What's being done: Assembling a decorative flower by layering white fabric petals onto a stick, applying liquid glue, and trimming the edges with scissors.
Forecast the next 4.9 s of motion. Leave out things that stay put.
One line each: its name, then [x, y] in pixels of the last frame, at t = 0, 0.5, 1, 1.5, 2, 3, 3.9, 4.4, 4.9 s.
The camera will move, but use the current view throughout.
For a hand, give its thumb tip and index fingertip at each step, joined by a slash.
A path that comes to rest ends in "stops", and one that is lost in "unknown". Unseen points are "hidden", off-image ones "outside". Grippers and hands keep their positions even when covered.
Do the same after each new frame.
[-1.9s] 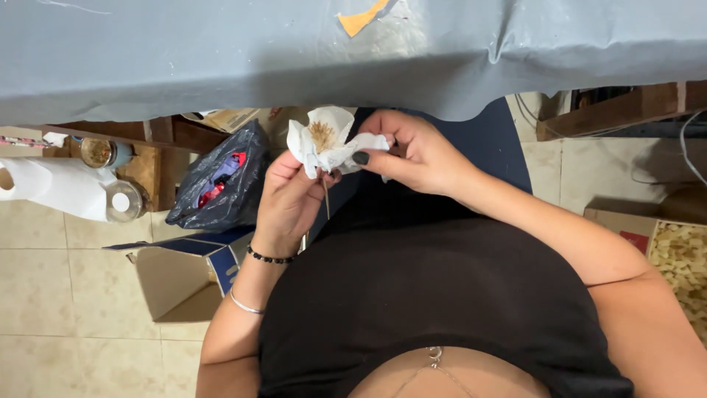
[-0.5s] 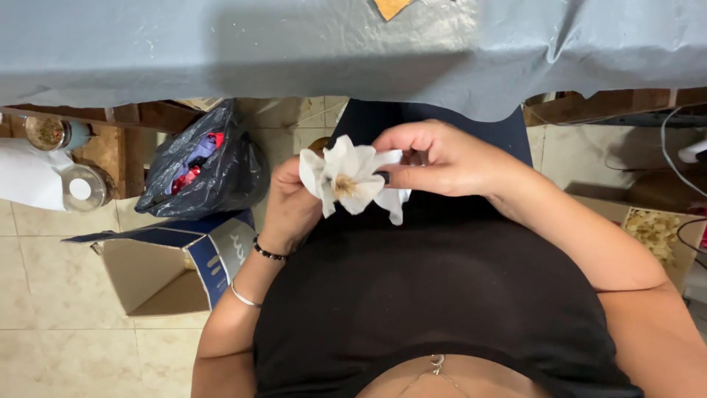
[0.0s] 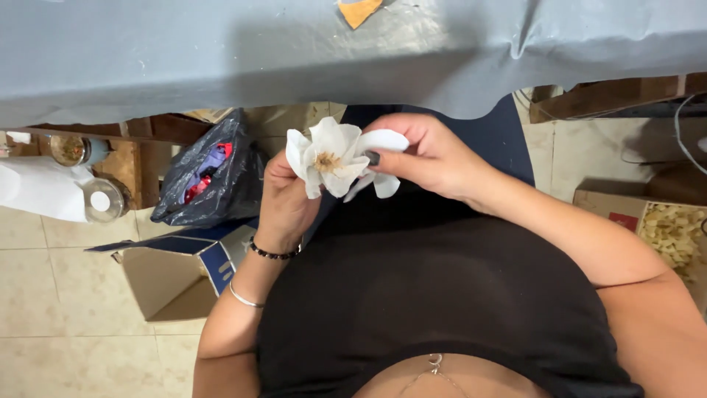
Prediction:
white fabric flower on a stick: [330, 159] [360, 192] [347, 193] [324, 172] [357, 199] [371, 190] [316, 135] [329, 119] [339, 111]
left hand: [325, 167]/[325, 156] [341, 185]/[342, 171] [333, 188]/[335, 179] [320, 176]/[319, 169] [340, 189]/[344, 180] [346, 185]/[349, 172] [304, 153]/[305, 121] [310, 139]/[307, 109] [320, 129]/[321, 122]
right hand: [364, 161]/[352, 149] [363, 160]/[357, 160] [363, 166]/[356, 153] [382, 193]/[351, 166] [363, 164]/[363, 161] [376, 139]/[361, 166] [362, 189]/[346, 144] [377, 141]/[377, 124] [356, 156]/[370, 118]

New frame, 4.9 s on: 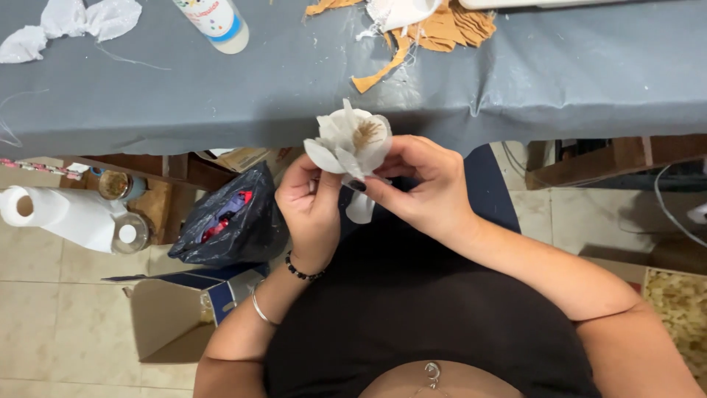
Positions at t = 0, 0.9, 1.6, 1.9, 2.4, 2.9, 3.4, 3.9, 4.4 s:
white fabric flower on a stick: [349, 147] [371, 165] [367, 167] [351, 160] [324, 145] [329, 161] [322, 154] [327, 151] [346, 161]
left hand: [334, 161]/[335, 157] [358, 185]/[350, 175] [360, 194]/[340, 172] [347, 181]/[337, 165] [324, 169]/[317, 154] [331, 188]/[322, 169] [319, 180]/[314, 160] [326, 176]/[319, 160] [342, 189]/[332, 173]
right hand: [360, 180]/[372, 152] [369, 185]/[379, 165] [366, 193]/[377, 179] [362, 204]/[374, 172] [365, 183]/[366, 170] [354, 180]/[347, 195] [370, 187]/[388, 159] [377, 165]/[380, 149] [371, 174]/[366, 156]

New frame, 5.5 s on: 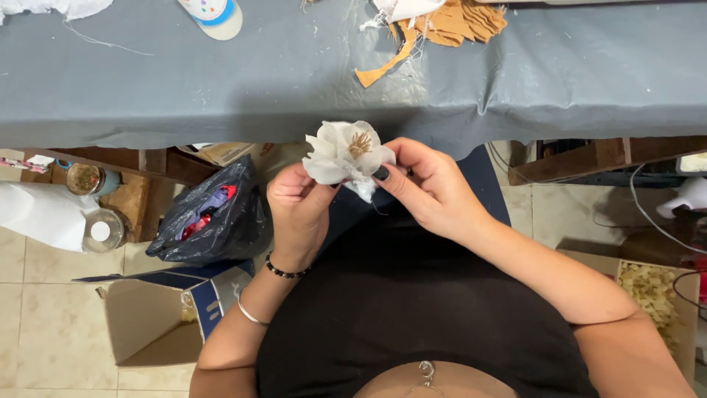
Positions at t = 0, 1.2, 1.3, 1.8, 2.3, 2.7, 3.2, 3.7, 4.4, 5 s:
white fabric flower on a stick: [347, 155] [375, 178] [377, 177] [377, 171] [349, 168] [348, 168] [342, 157] [348, 153] [349, 170] [367, 174]
left hand: [344, 176]/[334, 163] [357, 192]/[353, 190] [359, 192]/[352, 187] [358, 199]/[352, 185] [346, 196]/[332, 183] [340, 196]/[323, 187] [336, 185]/[318, 174] [337, 184]/[321, 170] [348, 185]/[337, 189] [356, 196]/[327, 173]
right hand: [376, 169]/[368, 167] [376, 202]/[375, 162] [379, 198]/[376, 163] [379, 192]/[379, 165] [373, 211]/[370, 143] [396, 173]/[387, 131] [376, 206]/[367, 159] [379, 188]/[374, 154] [361, 204]/[370, 162] [373, 195]/[380, 164]

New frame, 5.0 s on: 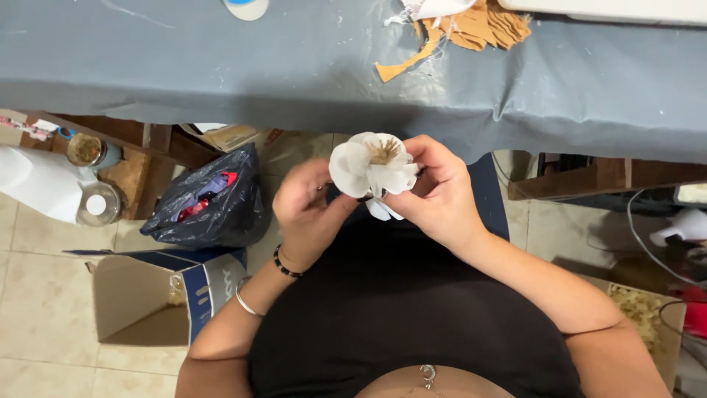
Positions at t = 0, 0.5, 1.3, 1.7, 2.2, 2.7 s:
white fabric flower on a stick: [373, 167] [369, 157] [368, 158] [358, 157] [360, 161] [358, 154]
left hand: [360, 188]/[334, 163] [362, 184]/[348, 160] [369, 188]/[356, 164] [363, 180]/[352, 163] [365, 188]/[352, 169] [361, 194]/[353, 159]
right hand: [377, 188]/[387, 159] [377, 188]/[388, 158] [390, 181]/[414, 145] [378, 204]/[400, 150] [402, 192]/[395, 187] [395, 171]/[398, 174]

